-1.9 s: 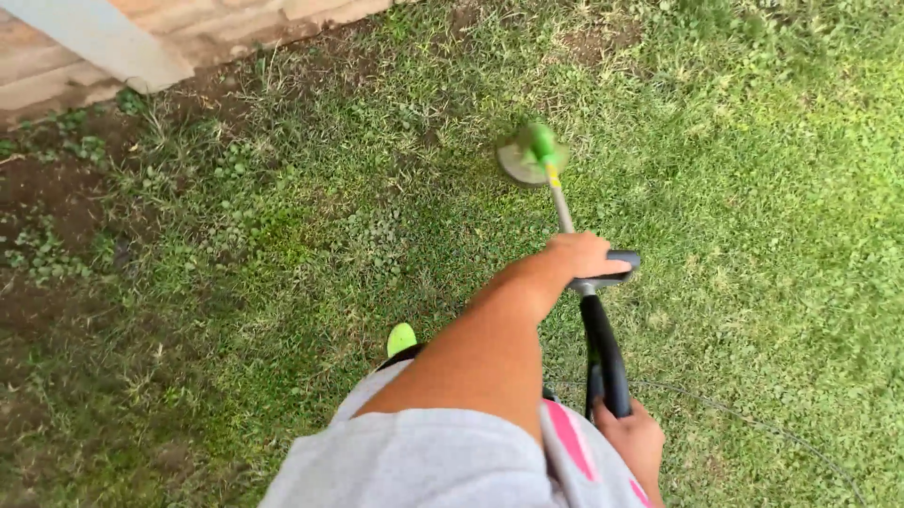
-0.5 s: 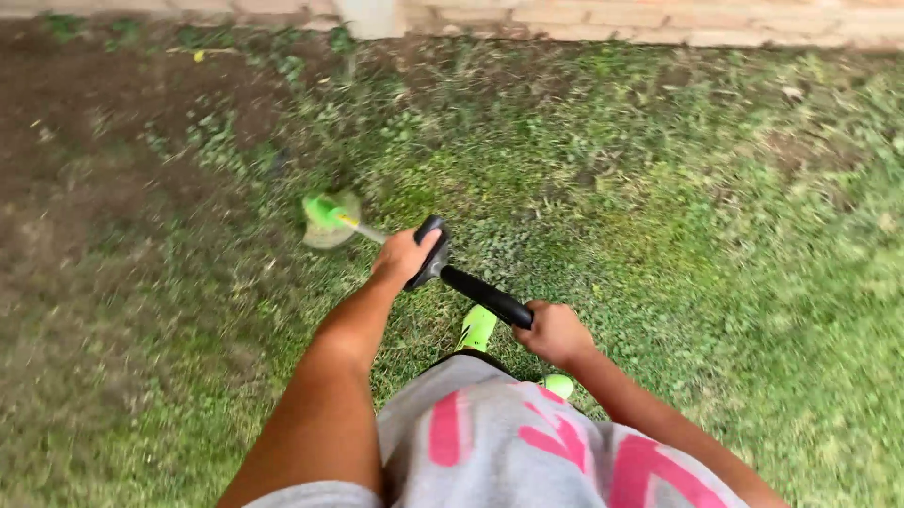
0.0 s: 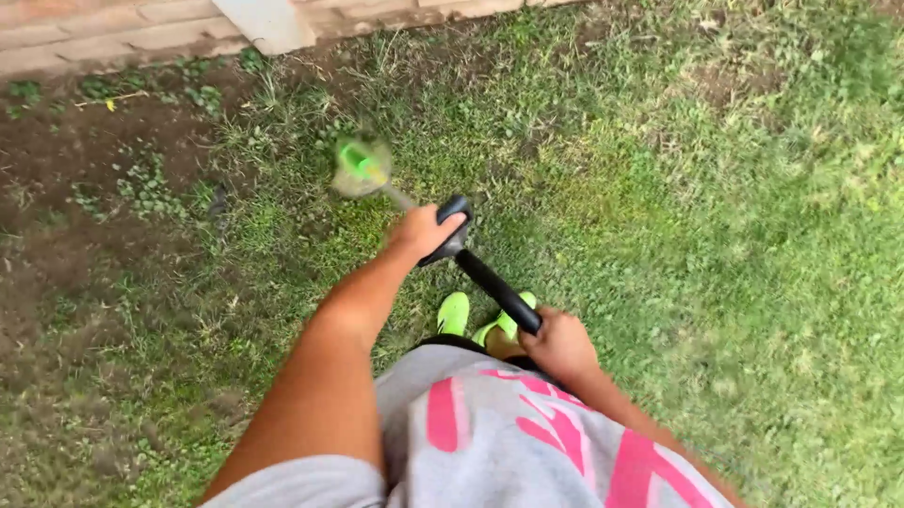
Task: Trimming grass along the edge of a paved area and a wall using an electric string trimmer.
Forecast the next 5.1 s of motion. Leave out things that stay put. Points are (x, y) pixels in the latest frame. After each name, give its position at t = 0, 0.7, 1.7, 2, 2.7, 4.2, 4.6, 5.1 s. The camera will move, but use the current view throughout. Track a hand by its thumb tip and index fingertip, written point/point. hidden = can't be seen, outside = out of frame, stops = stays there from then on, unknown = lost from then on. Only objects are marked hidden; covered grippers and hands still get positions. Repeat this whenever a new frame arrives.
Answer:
green and black electric string trimmer: (452, 247) (626, 232) (338, 182) (344, 207) (478, 214) (481, 431) (608, 494) outside
left hand: (465, 219)/(441, 230) (662, 210)/(632, 214) (338, 150)/(333, 168) (346, 179)/(335, 200) (483, 179)/(471, 196) (486, 406)/(461, 405) (639, 478)/(600, 465) outside
right hand: (522, 336)/(533, 327) (657, 343)/(661, 350) (421, 238)/(433, 229) (441, 247)/(448, 236) (572, 284)/(573, 273) outside outside outside

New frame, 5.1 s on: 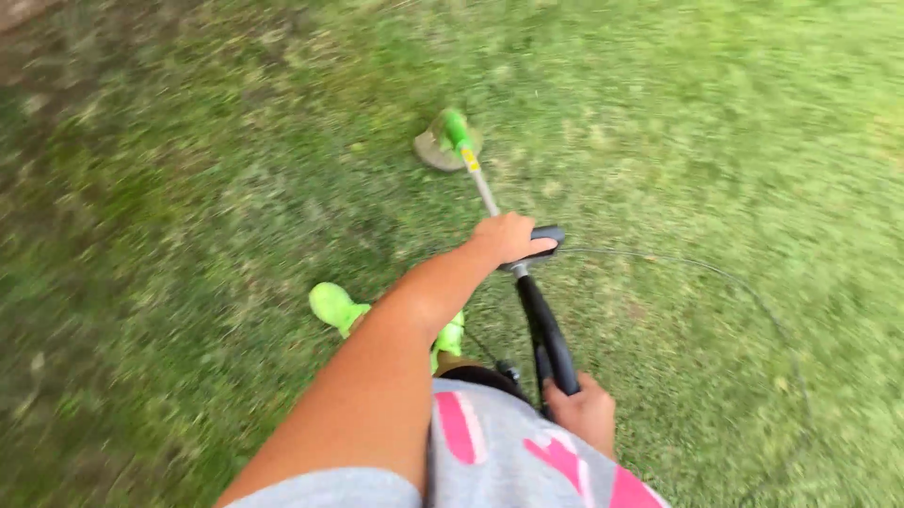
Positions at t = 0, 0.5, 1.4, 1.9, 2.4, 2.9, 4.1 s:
green and black electric string trimmer: (518, 268) (410, 307) (335, 399) (295, 432) (313, 324) (295, 317) (424, 354)
left hand: (555, 242)/(524, 241) (422, 271)/(398, 285) (313, 371)/(316, 388) (264, 413)/(280, 429) (298, 289)/(299, 305) (279, 278)/(281, 294) (396, 333)/(401, 350)
right hand: (549, 382)/(560, 393) (500, 390)/(497, 383) (463, 404)/(458, 380) (430, 416)/(423, 386) (427, 371)/(439, 355) (421, 350)/(429, 338) (548, 322)/(547, 303)

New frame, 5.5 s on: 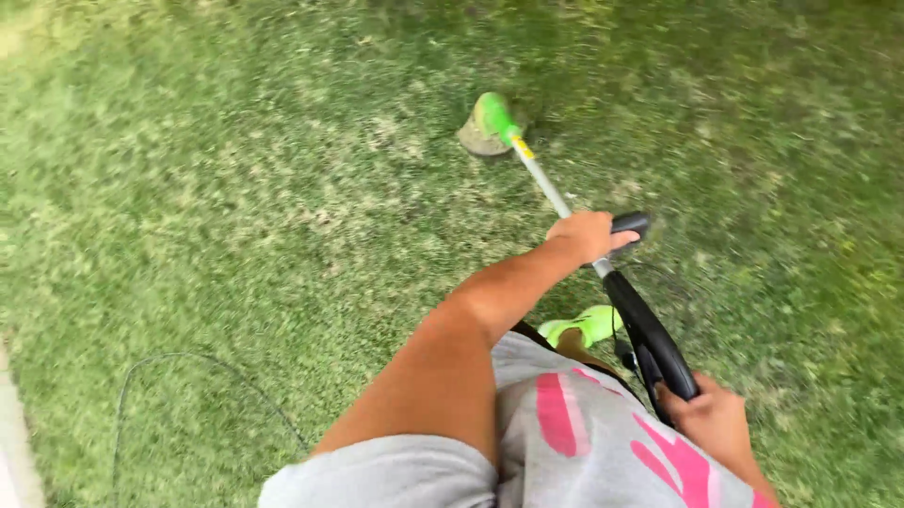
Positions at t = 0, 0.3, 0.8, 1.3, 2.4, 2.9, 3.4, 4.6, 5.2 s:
green and black electric string trimmer: (602, 265) (478, 242) (507, 275) (695, 386) (569, 263) (358, 163) (359, 160) (476, 110) (261, 85)
left hand: (637, 234)/(605, 240) (495, 205)/(472, 222) (524, 246)/(495, 254) (748, 389)/(708, 370) (607, 241)/(586, 237) (364, 131)/(356, 148) (361, 127)/(352, 145) (507, 78)/(496, 90) (243, 40)/(253, 72)
right hand: (662, 388)/(672, 389) (550, 336)/(565, 330) (569, 393)/(584, 388) outside (595, 389)/(608, 390) (415, 252)/(434, 250) (421, 253)/(446, 245) unknown

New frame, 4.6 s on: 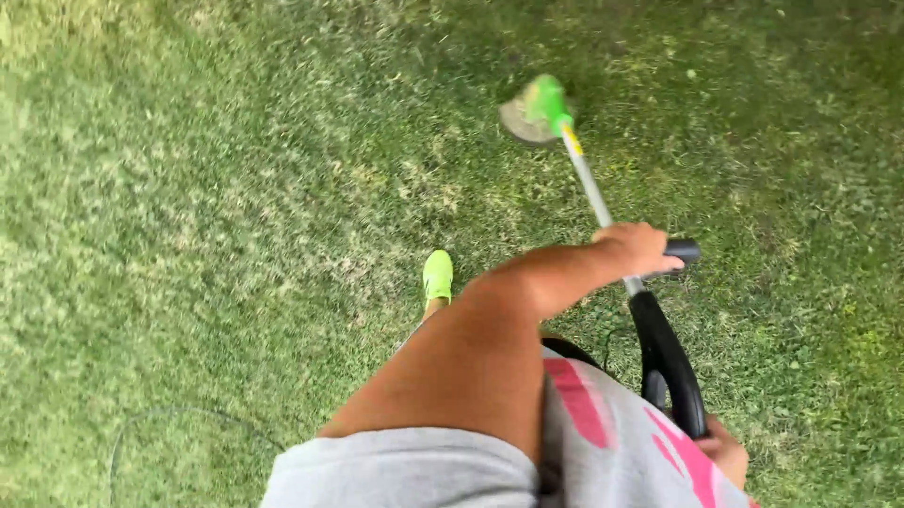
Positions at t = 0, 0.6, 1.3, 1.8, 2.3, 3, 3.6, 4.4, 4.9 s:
green and black electric string trimmer: (631, 282) (391, 235) (453, 195) (634, 185) (609, 198) (359, 138) (274, 194) (461, 249) (394, 178)
left hand: (681, 268)/(651, 261) (389, 202)/(380, 218) (459, 159)/(438, 178) (675, 150)/(643, 166) (645, 153)/(617, 161) (356, 85)/(352, 116) (253, 152)/(261, 178) (485, 221)/(471, 224) (406, 141)/(404, 149)

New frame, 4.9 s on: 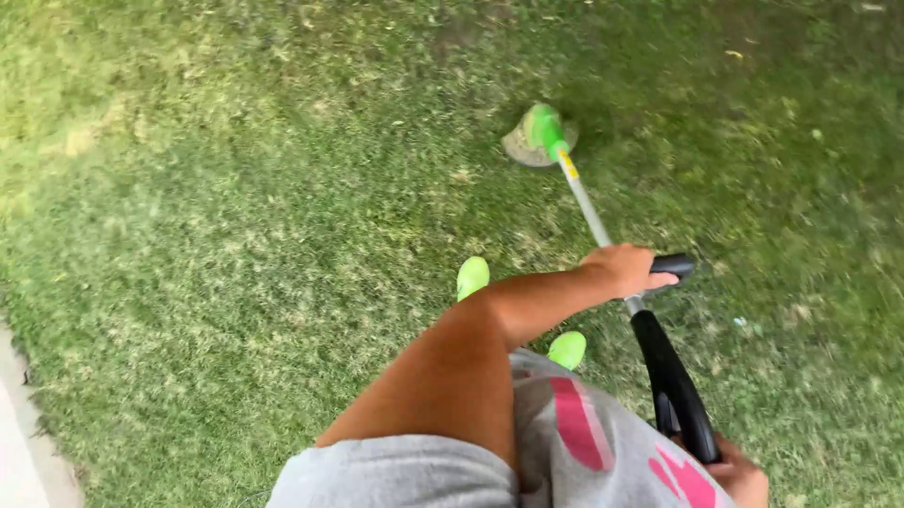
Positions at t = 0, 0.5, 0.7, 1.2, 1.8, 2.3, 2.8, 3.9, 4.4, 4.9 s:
green and black electric string trimmer: (633, 302) (444, 228) (387, 227) (445, 202) (593, 165) (645, 258) (550, 260) (438, 329) (560, 470) outside
left hand: (674, 279)/(644, 273) (448, 189)/(437, 211) (391, 187)/(381, 208) (455, 166)/(434, 185) (634, 141)/(606, 144) (698, 259)/(663, 245) (581, 231)/(564, 235) (431, 294)/(425, 310) (581, 446)/(560, 441) outside
right hand: (677, 441)/(701, 439) (532, 320)/(543, 305) (481, 296)/(496, 283) (514, 301)/(536, 294) (575, 282)/(596, 290) (607, 370)/(608, 386) unknown

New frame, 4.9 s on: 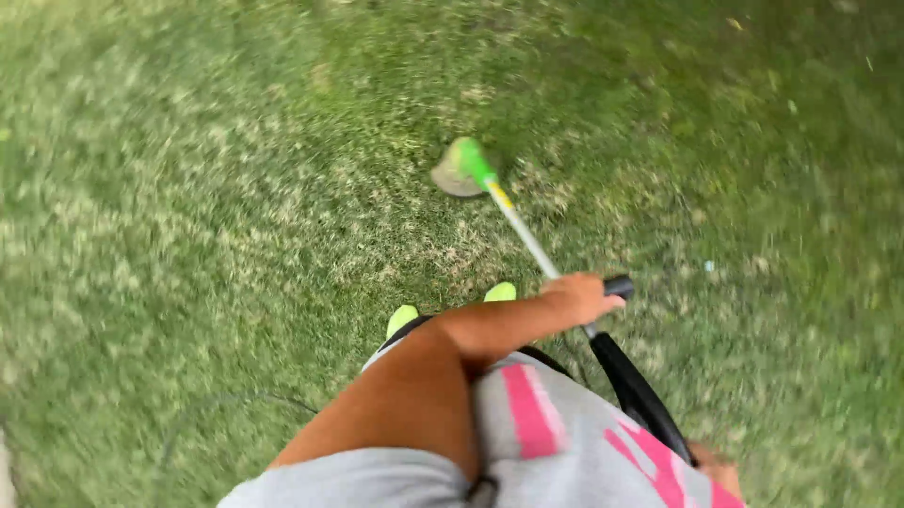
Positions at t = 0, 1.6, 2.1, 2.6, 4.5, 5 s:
green and black electric string trimmer: (589, 327) (550, 419) (541, 441) (340, 363) (379, 367) (221, 332)
left hand: (621, 300)/(593, 304) (561, 418)/(554, 402) (573, 434)/(559, 405) (345, 337)/(346, 331) (368, 363)/(369, 344) (214, 307)/(231, 298)

